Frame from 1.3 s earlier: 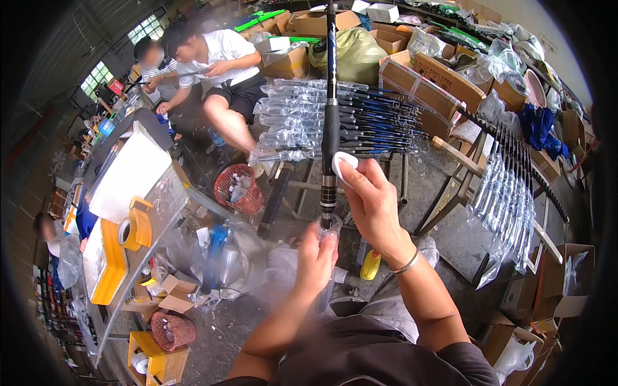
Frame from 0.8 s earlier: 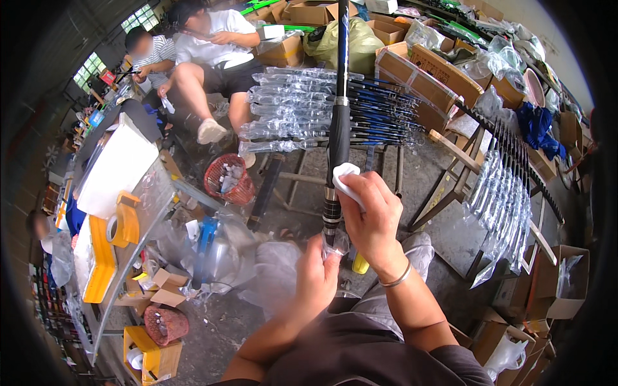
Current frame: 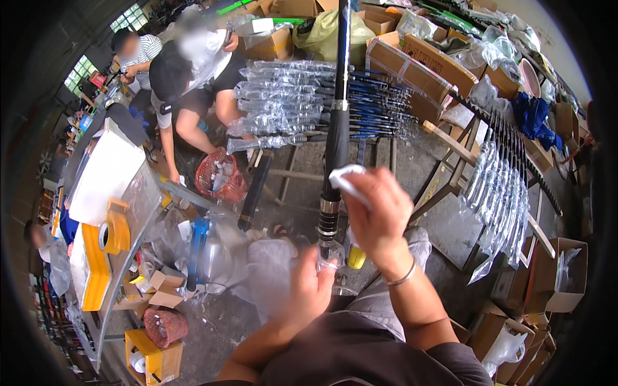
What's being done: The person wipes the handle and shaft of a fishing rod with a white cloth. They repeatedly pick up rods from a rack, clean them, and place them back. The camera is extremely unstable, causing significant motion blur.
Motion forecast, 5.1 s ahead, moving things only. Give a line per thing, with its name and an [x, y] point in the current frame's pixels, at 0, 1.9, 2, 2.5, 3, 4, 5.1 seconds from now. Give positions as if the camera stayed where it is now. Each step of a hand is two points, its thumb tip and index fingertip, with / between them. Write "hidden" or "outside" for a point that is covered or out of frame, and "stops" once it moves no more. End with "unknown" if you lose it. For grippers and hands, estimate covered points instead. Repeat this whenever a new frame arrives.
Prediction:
white cloth: [346, 179] [363, 200] [379, 179] [373, 187] [375, 186] [370, 197] [362, 173]
black and blue fishing rod: [338, 135] [362, 142] [365, 143] [369, 143] [371, 145] [370, 142] [324, 148]
left hand: [332, 259]/[327, 251] [342, 264]/[338, 258] [342, 264]/[337, 260] [341, 265]/[338, 261] [344, 268]/[341, 260] [345, 263]/[342, 259] [321, 248]/[322, 247]
right hand: [346, 188]/[348, 176] [369, 194]/[368, 183] [375, 184]/[374, 174] [370, 190]/[369, 181] [375, 193]/[374, 183] [370, 204]/[371, 194] [361, 184]/[358, 168]

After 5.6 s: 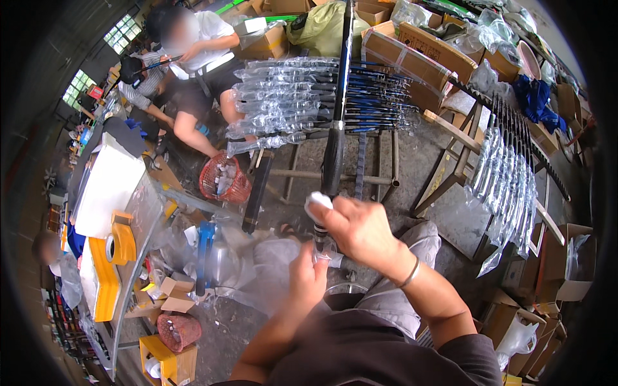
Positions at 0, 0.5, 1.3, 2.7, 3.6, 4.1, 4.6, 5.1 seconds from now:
white cloth: [319, 205] [333, 188] [362, 159] [392, 165] [364, 241] [356, 246] [349, 248] [348, 251]
black and blue fishing rod: [335, 150] [338, 154] [325, 169] [355, 205] [322, 161] [321, 155] [315, 158] [304, 137]
left hand: [325, 254]/[320, 246] [319, 263]/[329, 262] [302, 271]/[319, 271] [308, 297]/[313, 298] [318, 255]/[320, 251] [323, 250]/[325, 244] [321, 247]/[322, 245] [321, 228]/[323, 226]
right hand: [336, 218]/[320, 202] [338, 207]/[323, 194] [363, 179]/[345, 156] [394, 147]/[384, 132] [361, 228]/[356, 214] [341, 253]/[338, 237] [337, 259]/[334, 243] [334, 265]/[335, 246]

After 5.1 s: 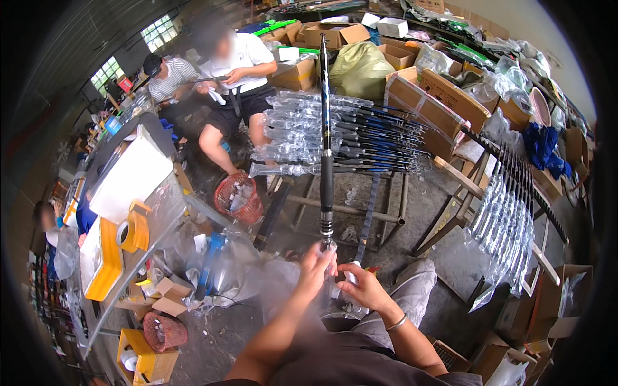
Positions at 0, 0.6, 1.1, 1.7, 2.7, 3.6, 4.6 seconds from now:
white cloth: [351, 276] [351, 281] [351, 281] [354, 281] [408, 283] [511, 312] [511, 298]
black and blue fishing rod: [326, 169] [317, 165] [316, 164] [318, 164] [430, 141] [542, 245] [530, 237]
left hand: [331, 251]/[333, 250] [333, 239]/[336, 237] [333, 236]/[337, 233] [335, 237]/[340, 234] [425, 262]/[421, 218] [373, 275]/[372, 248] [364, 284]/[366, 260]
right hand: [338, 287]/[340, 270] [337, 297]/[342, 281] [335, 299]/[342, 283] [337, 297]/[345, 285] [389, 294]/[398, 282] [522, 289]/[522, 289] [520, 274]/[520, 277]

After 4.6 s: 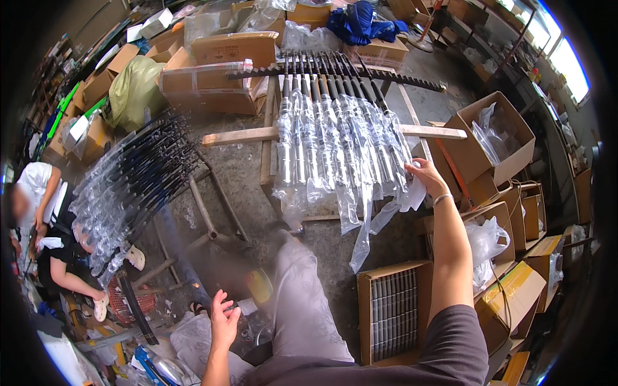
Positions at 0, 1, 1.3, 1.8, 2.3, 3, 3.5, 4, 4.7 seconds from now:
white cloth: [414, 194] [407, 282] [367, 288] [228, 293] [150, 336] [76, 328] [81, 339] [103, 356] [100, 353]
black and blue fishing rod: [148, 219] [156, 223] [160, 226] [123, 210] [82, 272] [98, 292] [101, 291] [112, 300] [118, 293]
left hand: [238, 311]/[220, 291] [139, 250]/[130, 239] [138, 247]/[134, 244] [114, 268]/[107, 266] [115, 334]/[115, 333] [129, 357]/[134, 354] [134, 360]/[139, 357] [152, 365]/[153, 362] [161, 368]/[159, 364]
right hand: [405, 166]/[408, 165] [397, 269]/[394, 249] [353, 276]/[353, 270] [227, 274]/[232, 261] [129, 315]/[132, 304] [89, 334]/[70, 329] [86, 343]/[76, 337] [106, 357]/[97, 355] [96, 353]/[91, 349]

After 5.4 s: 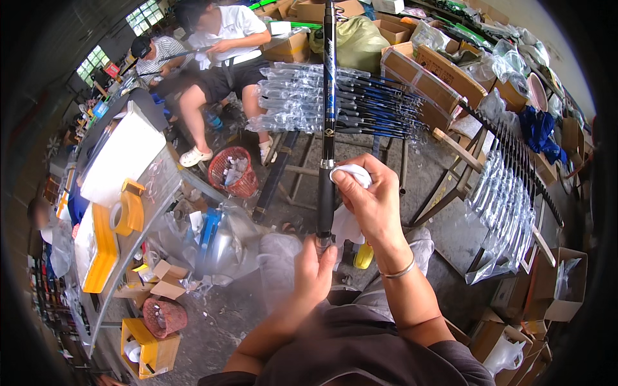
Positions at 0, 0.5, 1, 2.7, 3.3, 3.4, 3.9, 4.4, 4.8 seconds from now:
white cloth: [351, 183] [351, 179] [352, 180] [391, 166] [353, 188] [362, 165] [359, 174] [340, 211] [345, 207]
black and blue fishing rod: [326, 171] [329, 171] [333, 166] [355, 158] [368, 158] [371, 156] [372, 163] [365, 160] [367, 162]
left hand: [333, 246]/[328, 244] [334, 246]/[330, 246] [336, 243]/[331, 243] [340, 234]/[330, 223] [334, 233]/[325, 219] [334, 232]/[324, 219] [335, 231]/[328, 216] [342, 235]/[339, 224] [341, 237]/[343, 230]
right hand: [335, 174]/[339, 176] [337, 176]/[345, 176] [344, 179]/[349, 166] [376, 180]/[379, 165] [358, 201]/[356, 190] [364, 179]/[365, 162] [356, 192]/[357, 175] [345, 224]/[338, 210] [349, 219]/[340, 205]

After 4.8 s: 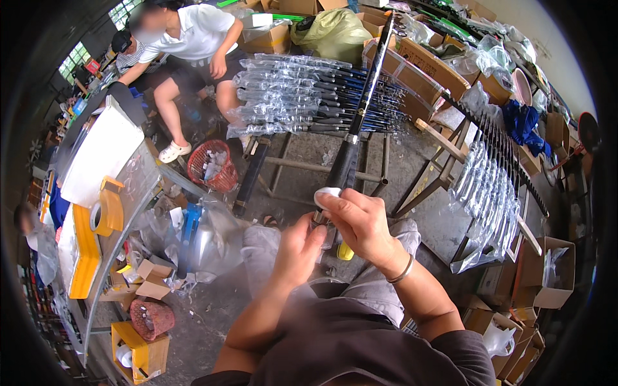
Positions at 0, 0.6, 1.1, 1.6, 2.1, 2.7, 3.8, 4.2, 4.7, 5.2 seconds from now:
white cloth: [327, 197] [351, 161] [331, 198] [350, 170] [353, 172] [359, 170] [366, 148] [359, 156] [334, 193] [336, 188]
black and blue fishing rod: [348, 151] [354, 154] [348, 152] [350, 152] [360, 156] [356, 146] [372, 146] [367, 142] [357, 144] [339, 142]
left hand: [323, 228]/[325, 221] [317, 229]/[336, 233] [312, 224]/[334, 236] [310, 225]/[335, 244] [326, 232]/[336, 236] [332, 224]/[325, 224] [324, 214]/[314, 201] [330, 218]/[326, 211] [315, 214]/[328, 232] [298, 212]/[316, 245]
right hand: [331, 209]/[322, 195] [349, 180]/[348, 158] [336, 211]/[328, 193] [349, 185]/[348, 165] [352, 189]/[349, 170] [355, 184]/[355, 166] [358, 167]/[363, 150] [355, 176]/[356, 154] [332, 210]/[330, 194] [335, 206]/[332, 190]

